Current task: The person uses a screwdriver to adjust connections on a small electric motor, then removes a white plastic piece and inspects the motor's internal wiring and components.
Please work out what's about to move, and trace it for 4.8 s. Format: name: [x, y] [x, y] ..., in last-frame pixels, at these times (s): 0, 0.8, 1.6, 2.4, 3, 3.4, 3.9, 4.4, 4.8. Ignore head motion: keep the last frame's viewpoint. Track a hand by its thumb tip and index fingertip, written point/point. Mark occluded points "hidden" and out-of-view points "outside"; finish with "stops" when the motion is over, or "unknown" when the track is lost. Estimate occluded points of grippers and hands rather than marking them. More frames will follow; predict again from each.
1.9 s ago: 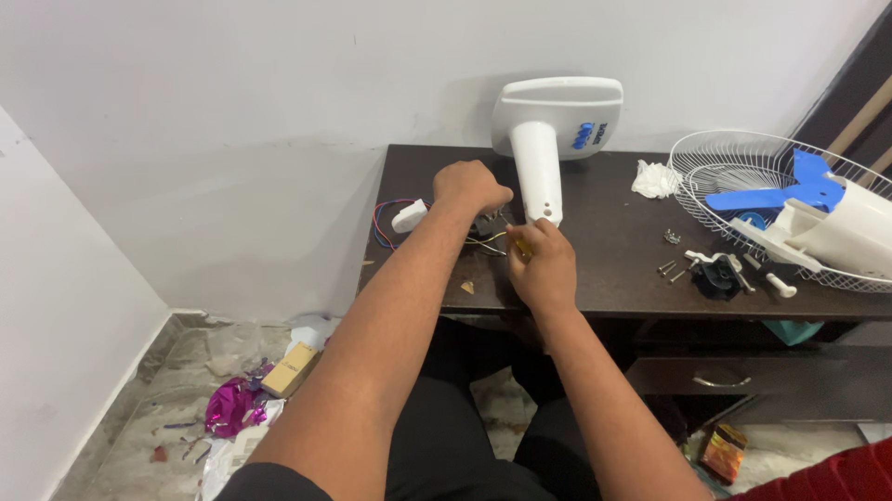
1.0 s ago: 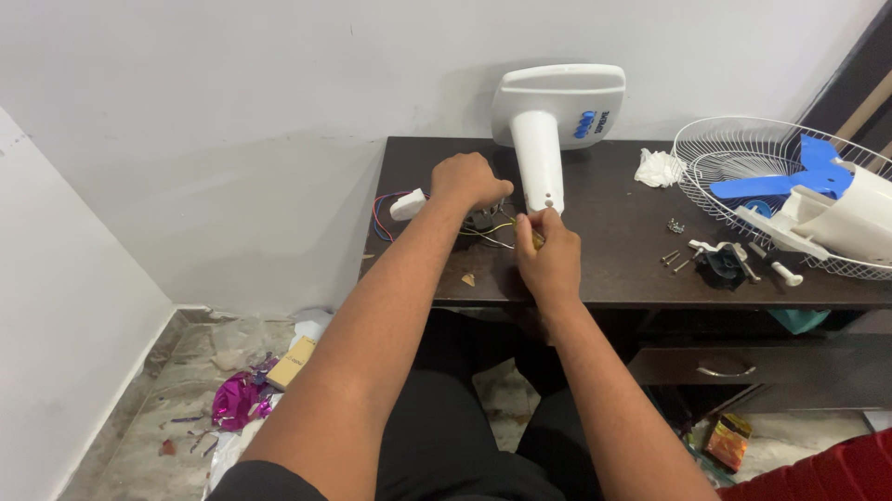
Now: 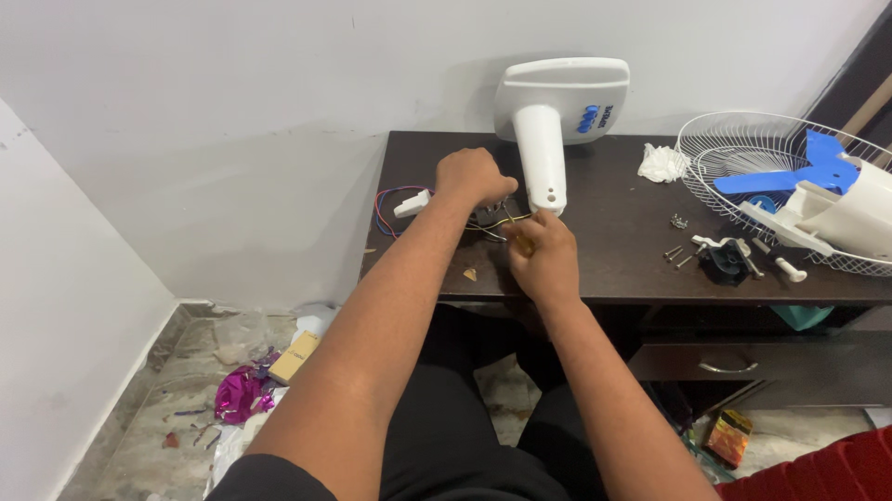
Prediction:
right hand: [510, 234]/[508, 228] [512, 219]/[524, 217] [511, 220]/[525, 227] [518, 222]/[528, 223] [515, 228]/[522, 224] [512, 222]/[520, 215] [505, 238]/[507, 227] [511, 238]/[513, 224] [509, 229]/[518, 228]

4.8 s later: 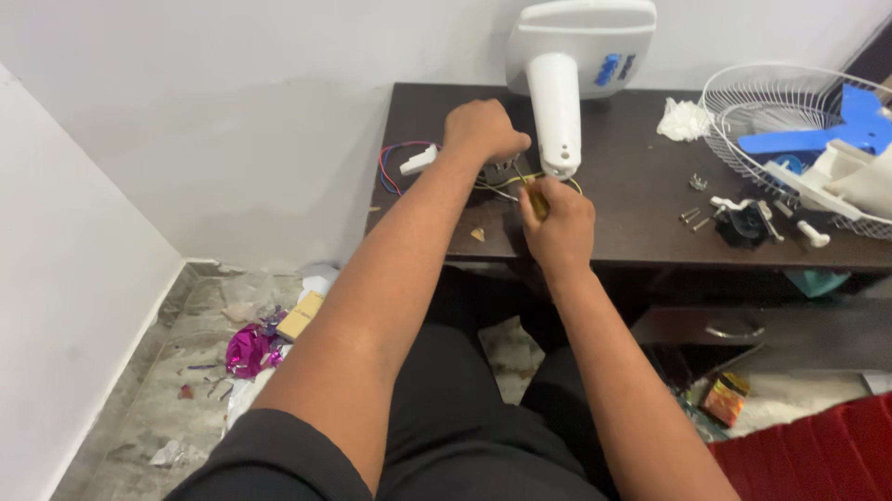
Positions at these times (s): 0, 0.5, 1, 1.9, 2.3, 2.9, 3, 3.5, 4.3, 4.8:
yellow-handled screwdriver: [534, 196] [540, 196] [536, 200] [573, 191] [578, 185] [586, 177] [586, 177] [586, 177] [589, 186] [597, 174]
left hand: [521, 144]/[495, 133] [523, 143]/[496, 136] [521, 145]/[496, 140] [520, 154]/[510, 143] [517, 147]/[520, 142] [514, 143]/[518, 141] [512, 141]/[515, 141] [510, 143]/[515, 141] [506, 121]/[502, 123] [512, 126]/[497, 120]
right hand: [521, 188]/[531, 187] [529, 178]/[539, 186] [521, 185]/[535, 187] [548, 198]/[579, 175] [553, 173]/[561, 161] [526, 171]/[521, 169] [526, 173]/[520, 172] [528, 177]/[521, 174] [550, 191]/[555, 186] [550, 188]/[574, 181]

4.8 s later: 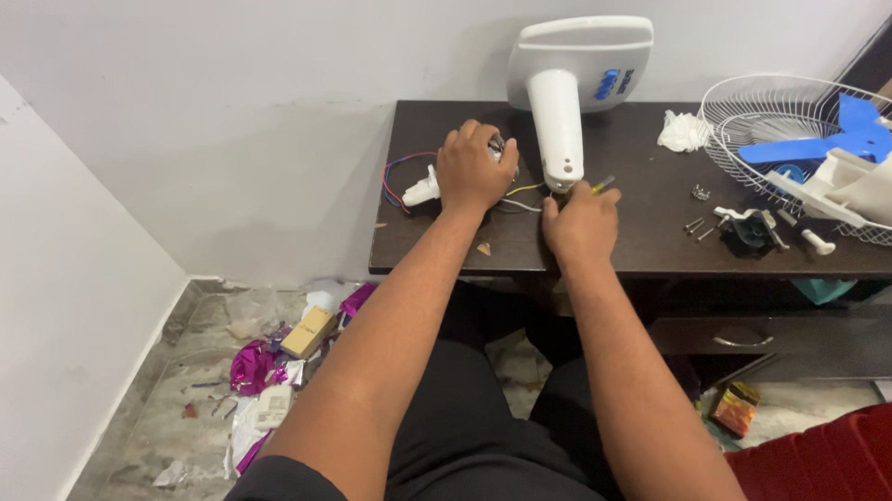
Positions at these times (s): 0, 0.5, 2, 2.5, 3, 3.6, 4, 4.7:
yellow-handled screwdriver: [596, 189] [603, 179] [540, 207] [541, 207] [544, 210] [543, 202] stops
right hand: [550, 203]/[574, 196] [611, 185]/[610, 183] [536, 211]/[534, 194] [535, 207]/[531, 199] [531, 206]/[535, 200] [533, 204]/[534, 197] [534, 197]/[536, 191] [530, 196]/[535, 190]

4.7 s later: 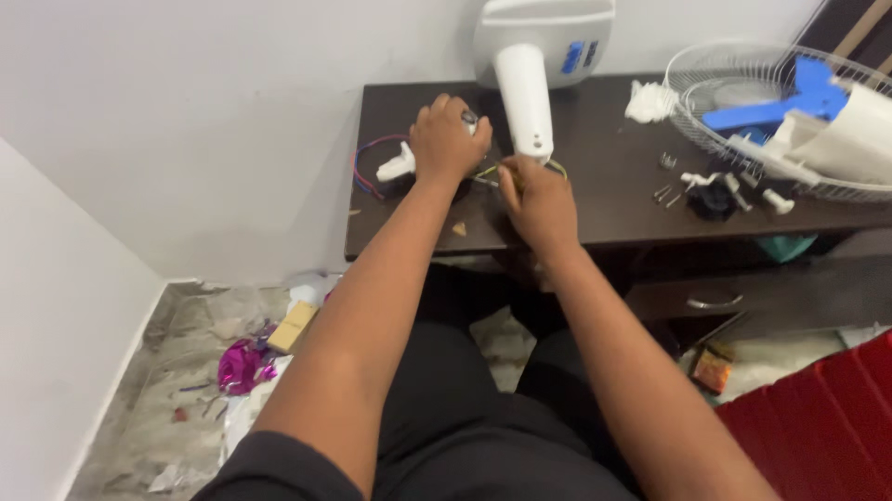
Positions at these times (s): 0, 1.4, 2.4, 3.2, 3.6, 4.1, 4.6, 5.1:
yellow-handled screwdriver: [511, 178] [522, 182] [514, 181] [512, 188] [510, 188] [511, 189] [571, 168] [548, 172]
right hand: [500, 174]/[505, 167] [513, 176]/[517, 177] [499, 181]/[512, 177] [500, 188]/[499, 180] [504, 196]/[498, 180] [503, 194]/[501, 181] [556, 169]/[565, 157] [533, 169]/[539, 165]

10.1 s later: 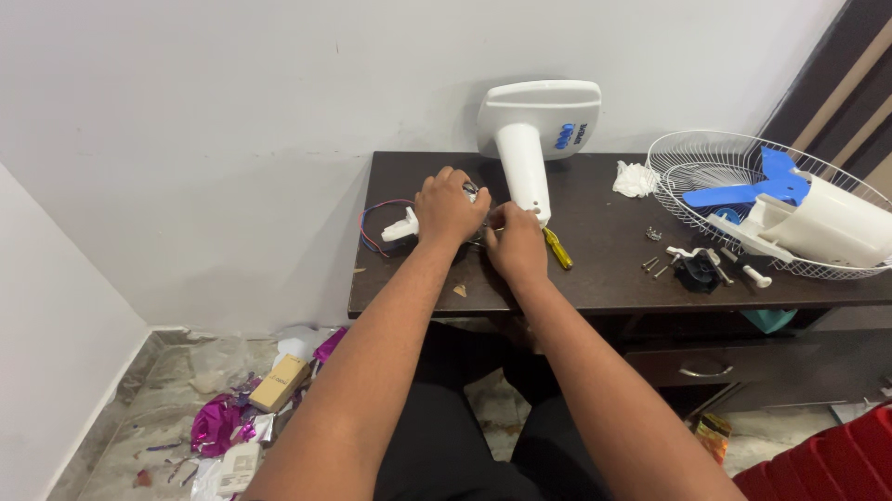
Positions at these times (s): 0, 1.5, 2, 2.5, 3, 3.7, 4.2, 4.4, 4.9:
right hand: [490, 229]/[496, 220] [488, 220]/[492, 224] [487, 221]/[492, 222] [485, 225]/[491, 225] [484, 232]/[495, 236] [486, 227]/[492, 230] [485, 232]/[497, 234] stops

